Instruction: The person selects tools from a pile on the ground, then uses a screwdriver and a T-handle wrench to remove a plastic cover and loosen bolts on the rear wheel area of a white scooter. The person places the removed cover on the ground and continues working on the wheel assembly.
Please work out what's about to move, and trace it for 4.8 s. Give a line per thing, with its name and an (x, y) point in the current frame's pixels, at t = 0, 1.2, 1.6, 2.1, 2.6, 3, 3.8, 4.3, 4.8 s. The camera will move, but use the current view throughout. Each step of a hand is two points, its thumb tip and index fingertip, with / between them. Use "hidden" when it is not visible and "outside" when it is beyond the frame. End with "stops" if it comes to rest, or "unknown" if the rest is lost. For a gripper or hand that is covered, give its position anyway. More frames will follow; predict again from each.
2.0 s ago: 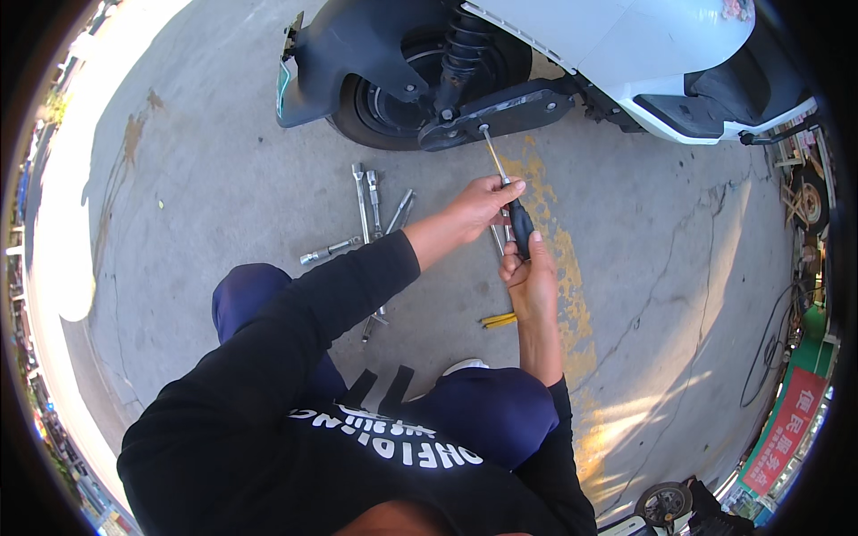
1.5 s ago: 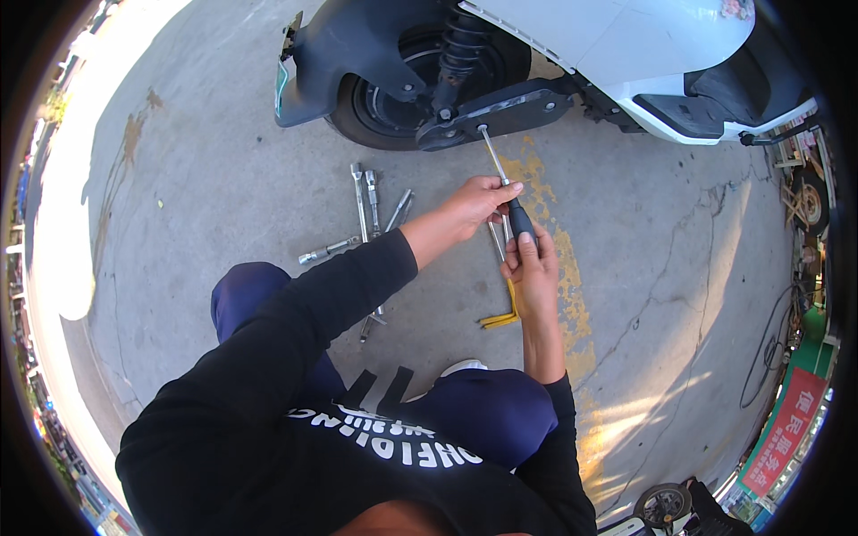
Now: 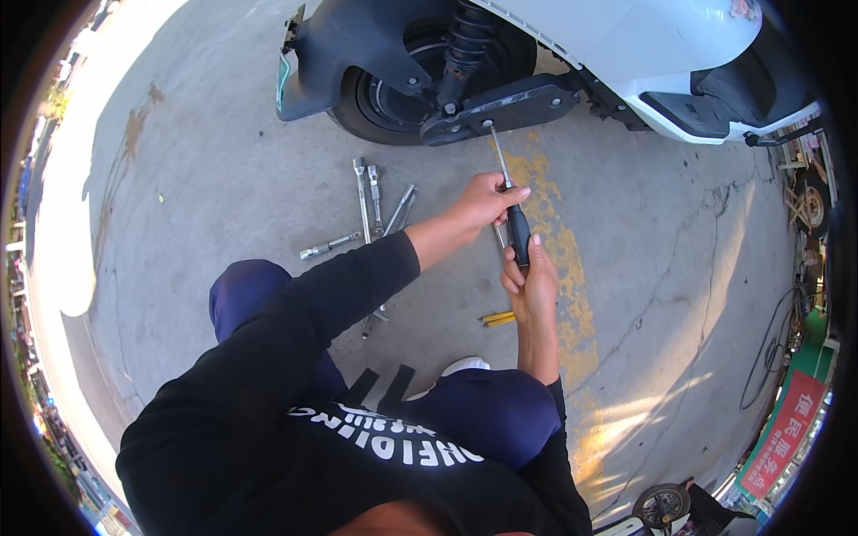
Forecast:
black-handled screwdriver: (512, 198) (515, 195) (514, 194) (516, 192) (518, 195) (515, 194) (552, 198) (567, 171) (573, 166)
left hand: (527, 190)/(522, 194) (528, 185)/(526, 182) (527, 183)/(524, 180) (522, 183)/(522, 175) (521, 186)/(527, 178) (517, 183)/(523, 177) (496, 154)/(505, 153) (564, 137)/(568, 150) (560, 134)/(552, 147)
right hand: (537, 238)/(517, 241) (513, 244)/(536, 223) (518, 240)/(536, 222) (536, 237)/(536, 222) (527, 241)/(531, 224) (527, 236)/(539, 220) (563, 239)/(566, 225) (574, 212)/(578, 199) (596, 201)/(584, 203)

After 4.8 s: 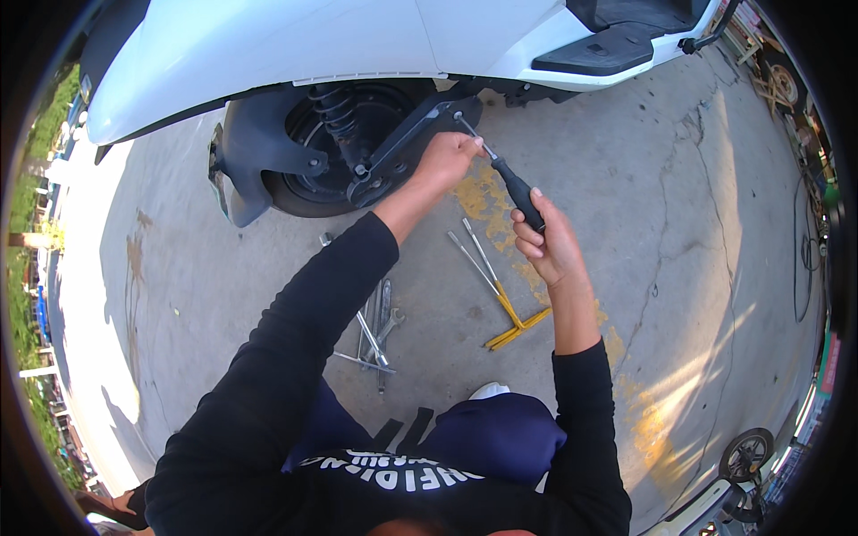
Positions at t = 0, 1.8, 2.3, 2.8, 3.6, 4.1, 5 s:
black-handled screwdriver: (501, 167) (510, 166) (511, 166) (502, 167) (509, 167) (511, 162) (522, 162)
left hand: (478, 142)/(478, 157) (515, 140)/(514, 162) (519, 150)/(518, 170) (516, 153)/(509, 171) (517, 151)/(513, 167) (518, 146)/(515, 166) (526, 144)/(526, 162)
right hand: (534, 193)/(524, 201) (536, 192)/(525, 193) (526, 196)/(537, 170) (521, 206)/(520, 173) (530, 199)/(536, 173) (538, 195)/(541, 177) (558, 184)/(548, 187)

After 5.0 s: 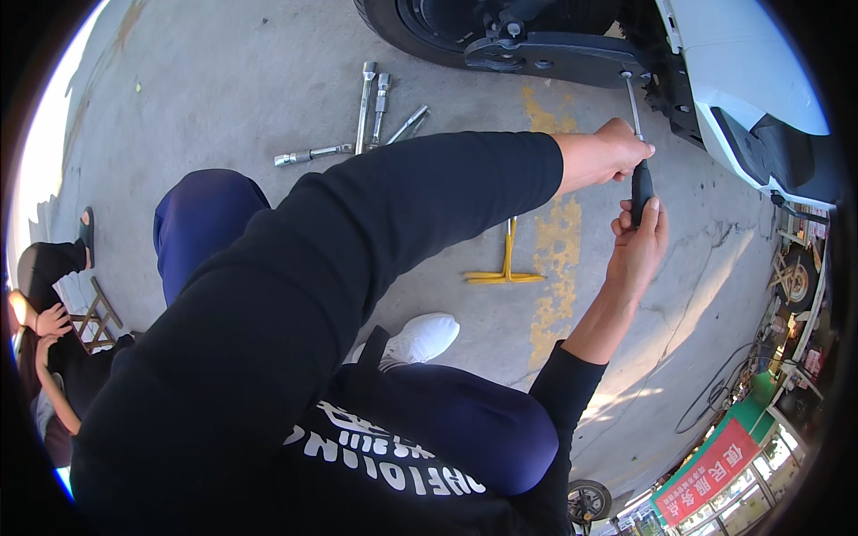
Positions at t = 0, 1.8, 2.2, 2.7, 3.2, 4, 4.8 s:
black-handled screwdriver: (641, 155) (627, 151) (629, 146) (628, 146) (626, 147) (643, 153) (642, 154)
small silver screw: (626, 75) (634, 81) (634, 81) (648, 93) (639, 84) (629, 86) (626, 81)
left hand: (655, 147)/(642, 158) (634, 137)/(630, 143) (629, 131)/(628, 133) (629, 128)/(623, 127) (628, 129)/(625, 125) (615, 66)/(613, 78) (602, 54)/(606, 68)
right hand: (658, 200)/(645, 192) (625, 201)/(634, 192) (625, 198)/(637, 191) (633, 197)/(633, 191) (634, 198)/(641, 190) (652, 201)/(650, 188) (643, 197)/(662, 199)

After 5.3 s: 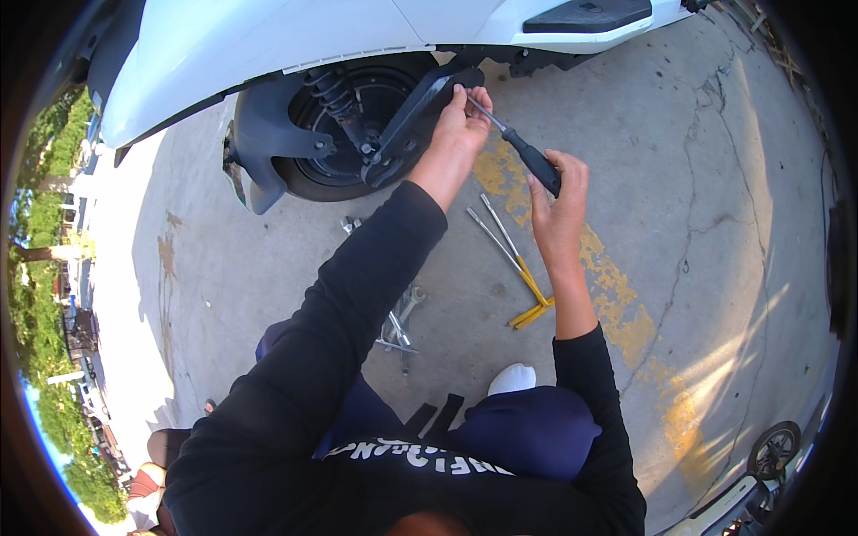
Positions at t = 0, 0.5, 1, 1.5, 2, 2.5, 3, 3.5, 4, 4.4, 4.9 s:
black-handled screwdriver: (513, 138) (567, 226) (510, 227) (509, 178) (644, 284) (666, 274) (596, 305) (570, 288) (540, 268) (417, 277) (346, 278)
black plastic swingarm cover: (418, 126) (418, 126) (418, 126) (459, 131) (659, 210) (667, 204) stops
small silver screw: (466, 92) (487, 140) hidden hidden hidden hidden hidden hidden hidden hidden hidden
left hand: (452, 85)/(464, 87) (484, 143)/(490, 143) (373, 181)/(371, 190) (413, 201)/(402, 200) (535, 245)/(538, 245) (566, 243)/(573, 249) (649, 252)/(648, 235) (528, 312)/(530, 305) (472, 272)/(480, 273) (431, 277)/(432, 287) (354, 273)/(359, 278)
right hand: (536, 173)/(554, 153) (607, 247)/(599, 247) (509, 141)/(505, 135) (508, 93)/(493, 96) (662, 223)/(661, 225) (654, 221)/(656, 216) (628, 226)/(614, 222) (656, 194)/(659, 194) (523, 190)/(520, 198) (460, 196)/(463, 199) (438, 119)/(439, 120)

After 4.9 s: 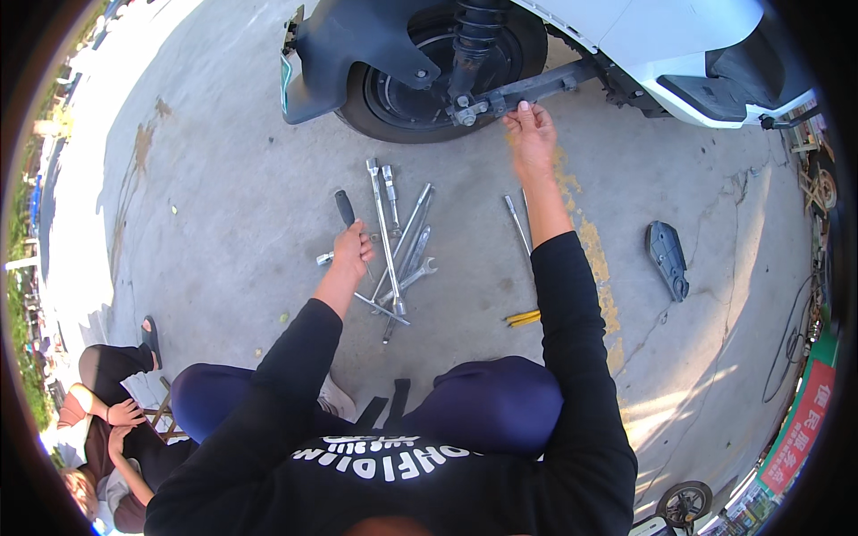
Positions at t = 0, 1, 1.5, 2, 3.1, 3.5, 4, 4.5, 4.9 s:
black-handled screwdriver: (353, 225) (337, 130) hidden hidden (350, 139) stops
left hand: (358, 220)/(362, 228) (352, 134)/(348, 128) (360, 124)/(355, 110) (353, 143)/(349, 132) (342, 198)/(349, 197) (339, 196)/(348, 195) (316, 229)/(324, 232) (348, 256)/(356, 260) (440, 226)/(451, 231)
right hand: (521, 103)/(518, 103) (541, 103)/(539, 94) (542, 105)/(538, 97) (539, 102)/(533, 92) (596, 77)/(580, 69) (607, 58)/(595, 50) (592, 64)/(591, 66) (585, 87)/(575, 76) (568, 94)/(558, 91)

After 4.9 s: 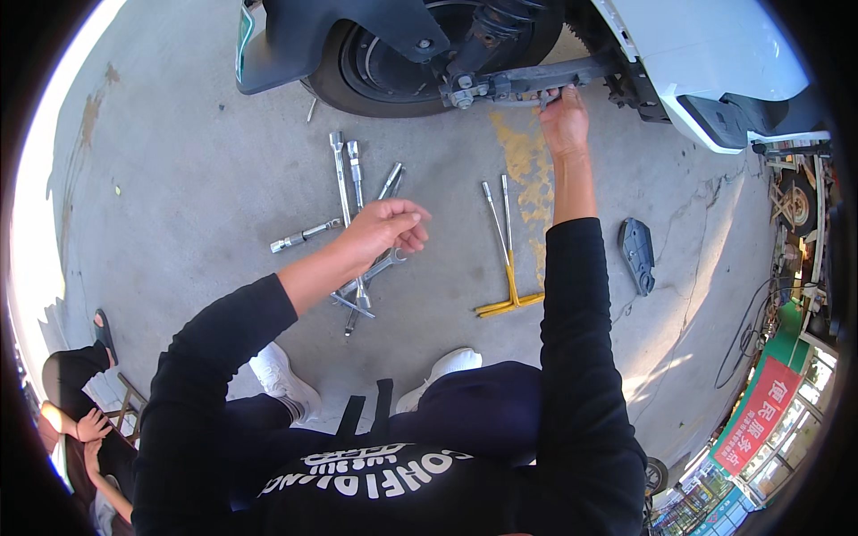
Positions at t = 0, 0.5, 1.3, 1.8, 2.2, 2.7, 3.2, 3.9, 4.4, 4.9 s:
yellow T-handle socket wrench: (511, 251) (511, 251) (511, 251) (511, 251) (508, 249) (469, 271) (519, 226) (525, 225) (529, 224) (535, 225)
grey motor cable: (520, 103) (535, 109) (543, 111) (538, 112) stops
left hand: (415, 216)/(426, 222) (528, 130)/(532, 131) (536, 125)/(536, 122) (505, 188)/(503, 159) (412, 274)/(390, 279) (468, 224)/(473, 231) (514, 164)/(511, 177) (517, 159)/(514, 174) (625, 290)/(602, 268) (610, 280)/(584, 318)
right hand: (567, 82)/(556, 78) (553, 82)/(540, 84) (551, 89)/(535, 94) (554, 89)/(539, 91) (505, 275)/(517, 272) (485, 320)/(482, 293) (521, 266)/(501, 255) (537, 263)/(519, 253) (540, 258)/(521, 249) (527, 269)/(522, 259)

